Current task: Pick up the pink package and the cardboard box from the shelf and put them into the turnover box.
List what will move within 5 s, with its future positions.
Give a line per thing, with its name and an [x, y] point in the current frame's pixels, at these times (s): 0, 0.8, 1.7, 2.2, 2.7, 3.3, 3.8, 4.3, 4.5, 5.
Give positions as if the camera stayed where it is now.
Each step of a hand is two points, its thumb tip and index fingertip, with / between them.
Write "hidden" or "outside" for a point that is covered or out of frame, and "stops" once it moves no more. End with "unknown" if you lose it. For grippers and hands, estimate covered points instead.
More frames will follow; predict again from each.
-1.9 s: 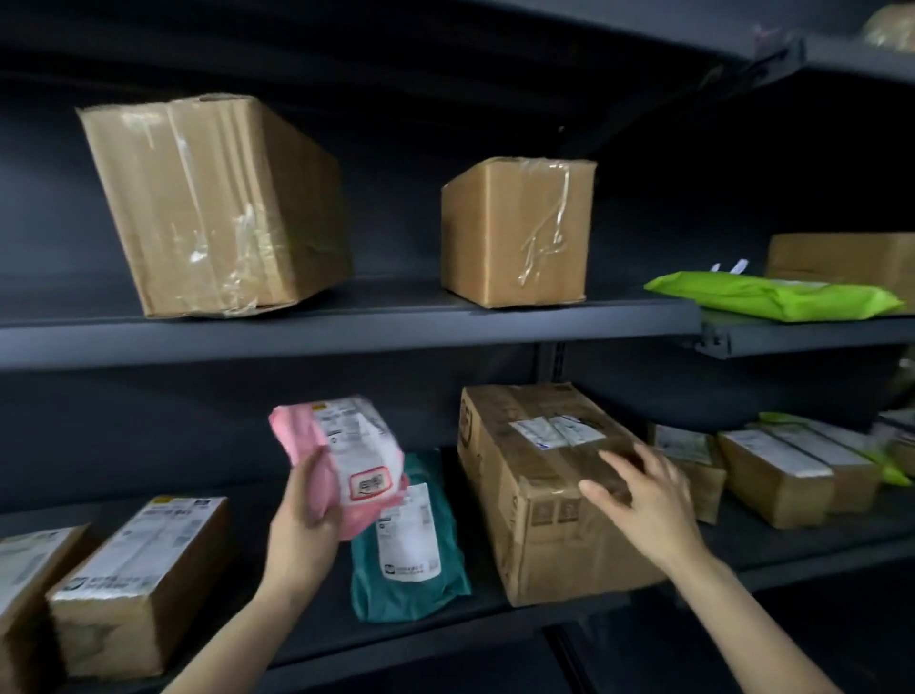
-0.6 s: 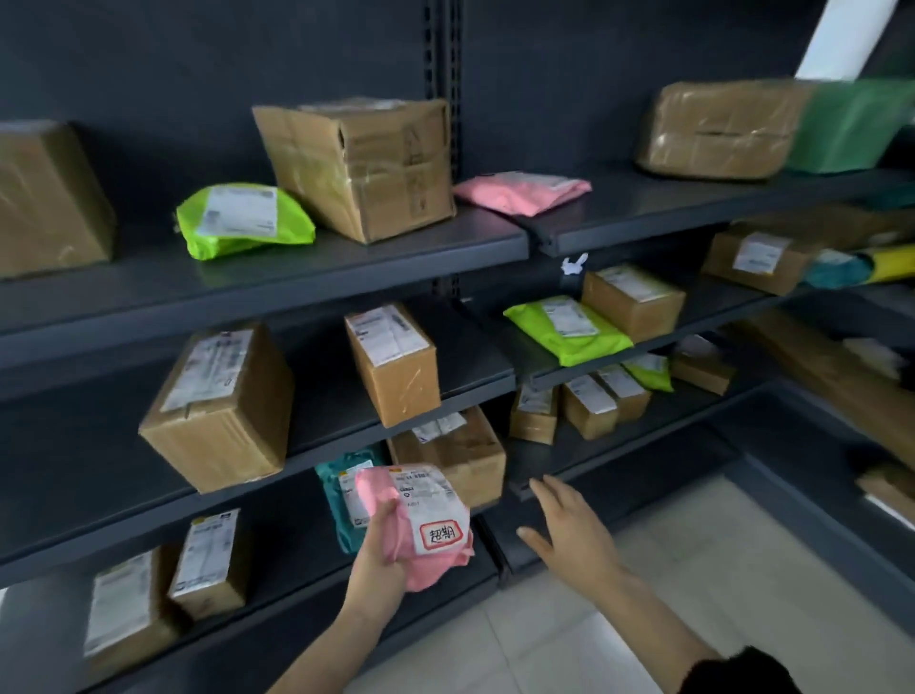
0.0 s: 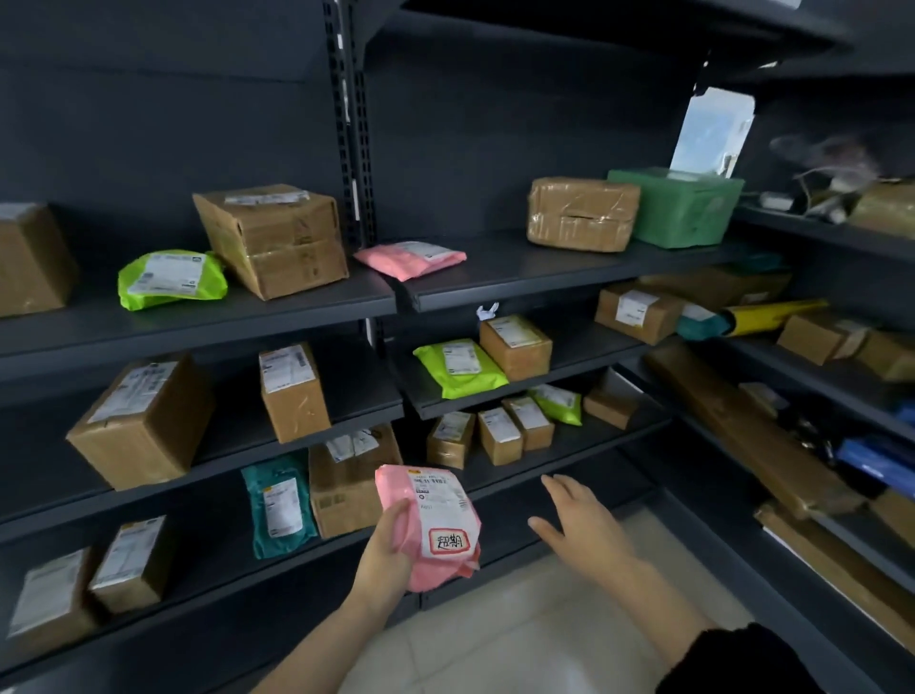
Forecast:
pink plastic mailer with red-framed stamp: [430, 525] [531, 485] [495, 450] [440, 477] [441, 485] [450, 457] [478, 441] [492, 438] [505, 433] [535, 427]
small cardboard box with scribbled label: [450, 438] [450, 438] [450, 438] [455, 432] [472, 448] [477, 455] stops
small taped cardboard box with white label: [529, 421] [529, 421] [529, 421] [529, 421] [529, 421] [529, 421] [529, 425] [508, 434] [513, 440] [503, 438]
left hand: [418, 533]/[413, 498] [525, 491]/[516, 472] [490, 464]/[482, 449] [437, 497]/[434, 476] [427, 509]/[429, 482] [440, 478]/[436, 455] [464, 459]/[465, 436] [480, 452]/[482, 431] [491, 448]/[496, 427] [523, 439]/[525, 419]
right hand: [529, 511]/[542, 465] [582, 461]/[579, 427] [526, 443]/[519, 429] [449, 450]/[444, 426] [478, 454]/[464, 442] [487, 453]/[482, 432] [519, 428]/[522, 405] [512, 445]/[509, 425] [527, 435]/[523, 416] [570, 422]/[564, 409]

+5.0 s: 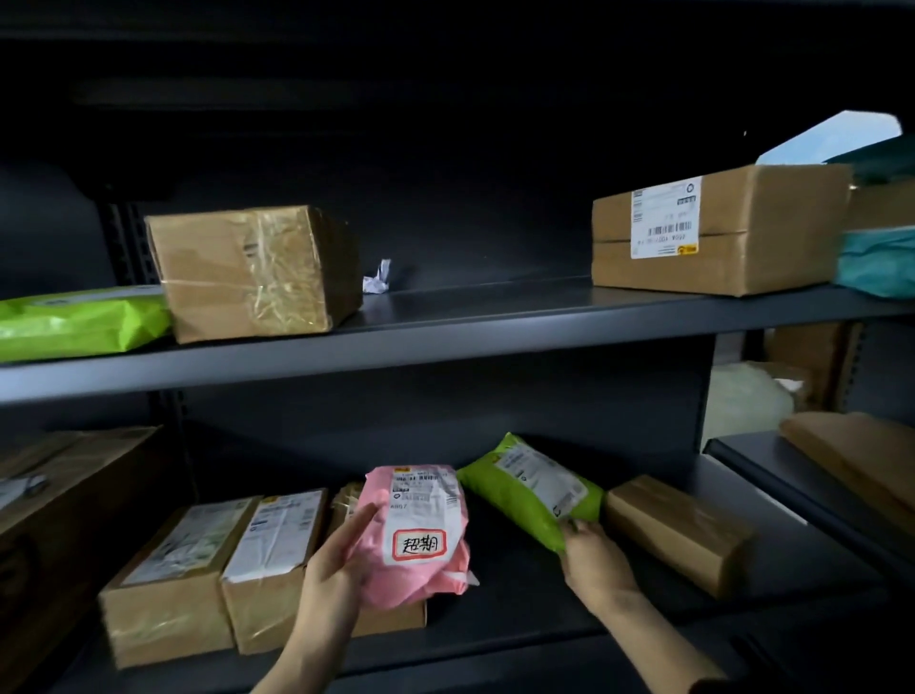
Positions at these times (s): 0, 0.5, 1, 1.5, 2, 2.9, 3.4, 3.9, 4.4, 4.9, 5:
pink plastic mailer with red-framed stamp: [413, 534] [440, 525] [550, 537] [549, 550] [558, 549] [586, 568] [587, 543] hidden hidden hidden hidden
small cardboard box with red-framed stamp: [678, 532] [678, 532] [659, 528] [657, 532] [664, 533] [678, 578] [801, 613] [818, 157] hidden hidden hidden
lime green plastic mailer: [533, 491] [518, 524] [474, 501] [474, 501] [474, 501] [474, 501] [474, 501] [474, 501] [474, 501] [474, 501] hidden
left hand: [366, 563]/[384, 505] [403, 543]/[419, 490] [514, 562]/[529, 517] [514, 594]/[509, 531] [524, 583]/[521, 526] [568, 620]/[567, 558] [528, 657]/[551, 529] unknown
right hand: [566, 547]/[559, 514] [501, 560]/[516, 564] [664, 572]/[658, 511] [665, 515]/[670, 526] [691, 520]/[688, 522] [714, 621]/[708, 572] outside/[911, 610] unknown

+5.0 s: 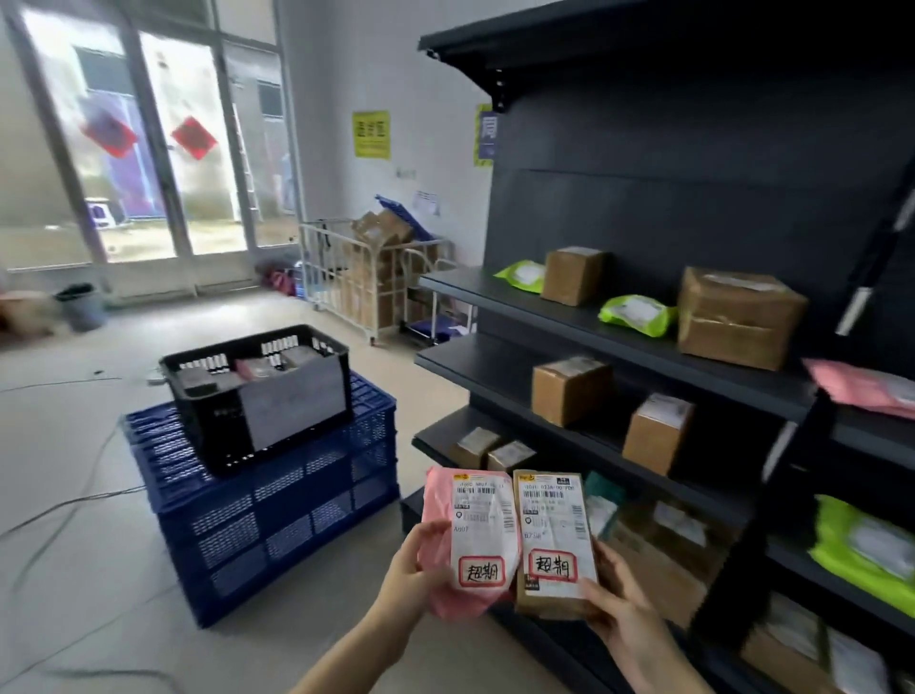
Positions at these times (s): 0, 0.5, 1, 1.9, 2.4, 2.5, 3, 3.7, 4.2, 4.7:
pink plastic mailer with red-framed stamp: [470, 539] [294, 463] [292, 396] [257, 349] [234, 352] [230, 355] [231, 363] [245, 357] [231, 359] [235, 373]
small cardboard box with red-framed stamp: [553, 542] [368, 451] [348, 385] [294, 339] [281, 343] [282, 348] [281, 358] [298, 348] [294, 339] [294, 339]
left hand: [452, 580]/[459, 534] [279, 498]/[284, 457] [284, 421]/[284, 392] [252, 364]/[250, 347] [230, 365]/[228, 350] [228, 367]/[225, 354] [230, 373]/[224, 362] [245, 366]/[238, 356] [234, 366]/[223, 361] [231, 380]/[222, 373]
right hand: [571, 584]/[584, 541] [381, 475]/[392, 445] [362, 400]/[365, 381] [306, 345]/[308, 335] [291, 349]/[293, 344] [292, 353]/[295, 349] [291, 362]/[291, 359] [310, 346]/[312, 347] [238, 358]/[238, 349] [244, 369]/[248, 375]

